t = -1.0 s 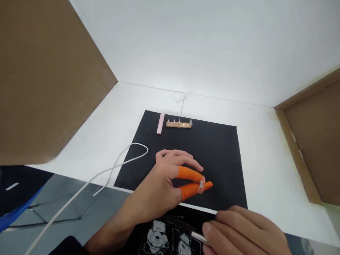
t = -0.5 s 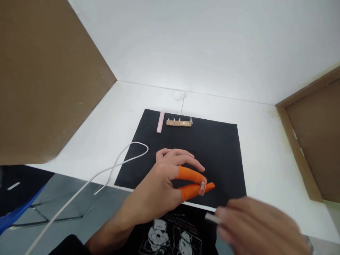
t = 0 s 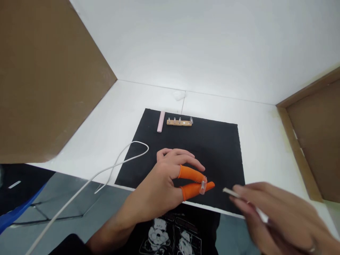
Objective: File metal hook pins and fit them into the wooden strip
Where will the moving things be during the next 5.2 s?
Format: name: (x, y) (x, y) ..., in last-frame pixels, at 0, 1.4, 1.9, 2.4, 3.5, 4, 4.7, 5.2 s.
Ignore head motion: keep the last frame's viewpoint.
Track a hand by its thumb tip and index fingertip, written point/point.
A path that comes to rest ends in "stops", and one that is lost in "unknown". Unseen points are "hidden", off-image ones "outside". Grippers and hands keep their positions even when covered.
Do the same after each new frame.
thin flat file: (245, 203) (249, 195) (213, 217) (210, 218) (225, 196) (200, 226) (214, 215) (216, 214)
right hand: (230, 213)/(225, 205) (225, 205)/(229, 194) (236, 212)/(227, 213) (232, 202)/(224, 204) (210, 229)/(215, 208) (217, 212)/(223, 191) (229, 204)/(227, 196) unknown

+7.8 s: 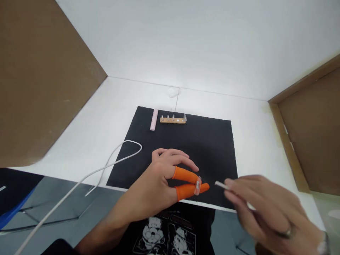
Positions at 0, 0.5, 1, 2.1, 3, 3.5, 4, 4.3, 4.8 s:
thin flat file: (234, 193) (242, 185) (214, 192) (233, 188) (211, 198) (201, 209) (233, 189) (203, 201) (227, 188)
right hand: (228, 187)/(222, 188) (234, 184)/(233, 186) (223, 192)/(218, 193) (228, 186)/(221, 185) (217, 204)/(214, 202) (220, 197)/(214, 199) (233, 186)/(227, 190) (218, 193)/(211, 196) (228, 187)/(220, 187)

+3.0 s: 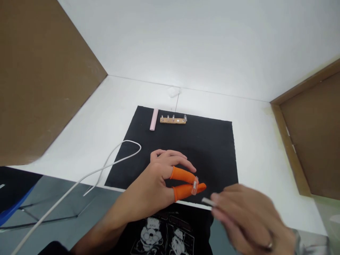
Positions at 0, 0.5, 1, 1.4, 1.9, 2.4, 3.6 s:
thin flat file: (210, 203) (200, 215) (233, 194) (202, 205) (228, 193) hidden (210, 198)
right hand: (217, 209)/(214, 207) (220, 202)/(214, 204) (233, 191)/(227, 195) (218, 198)/(211, 201) (228, 191)/(220, 192) unknown

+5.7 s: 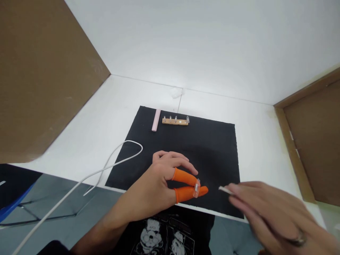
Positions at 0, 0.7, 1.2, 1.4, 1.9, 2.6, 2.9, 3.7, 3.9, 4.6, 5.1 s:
thin flat file: (229, 192) (219, 204) (231, 201) (256, 185) (242, 187) (207, 159) (198, 146) stops
small metal hook pin: (197, 188) (198, 189) (198, 189) (198, 189) (197, 185) (173, 127) (179, 118) (185, 120) (184, 121) (184, 120) (181, 119)
left hand: (201, 194)/(197, 195) (201, 193)/(200, 194) (201, 193)/(199, 195) (201, 194)/(199, 195) (200, 191)/(198, 191) (173, 129)/(173, 126) (177, 121)/(177, 119) (183, 121)/(183, 122) (182, 121)/(183, 122) (183, 122)/(182, 120) (186, 125)/(183, 118)
right hand: (221, 216)/(217, 202) (224, 193)/(217, 196) (231, 191)/(226, 194) (246, 185)/(254, 182) (238, 187)/(235, 185) (210, 160)/(206, 157) (202, 146)/(198, 146) (200, 146)/(196, 143) stops

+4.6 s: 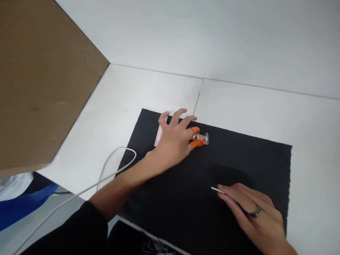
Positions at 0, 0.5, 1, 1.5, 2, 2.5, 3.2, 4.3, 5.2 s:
thin flat file: (219, 191) (218, 189) (218, 189) (215, 192) (210, 195) (208, 196) (204, 199) (213, 186) (225, 227)
small metal hook pin: (188, 133) (188, 133) (188, 133) (188, 133) (188, 133) (187, 133) (186, 133) (181, 184) (173, 199)
left hand: (199, 138)/(198, 136) (203, 146)/(199, 134) (196, 139)/(198, 135) (192, 146)/(191, 129) (190, 138)/(188, 132) (185, 138)/(187, 136) (190, 133)/(189, 120) (183, 182)/(181, 180) unknown
right hand: (225, 192)/(219, 188) (224, 191)/(220, 188) (223, 191)/(219, 188) (220, 193)/(215, 190) (213, 199)/(208, 195) (212, 201)/(208, 195) (204, 207)/(203, 197) (210, 197)/(211, 184) (224, 234)/(220, 219)

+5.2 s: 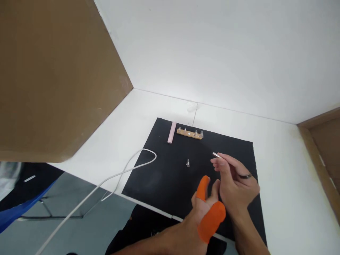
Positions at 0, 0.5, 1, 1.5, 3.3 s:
thin flat file: (218, 157) (228, 148) (231, 165) (222, 179) outside
small metal hook pin: (188, 164) (188, 164) (188, 164) (189, 164) (233, 251)
right hand: (218, 159)/(216, 155) (227, 151)/(226, 147) (233, 168)/(232, 163) (221, 181)/(218, 177) outside

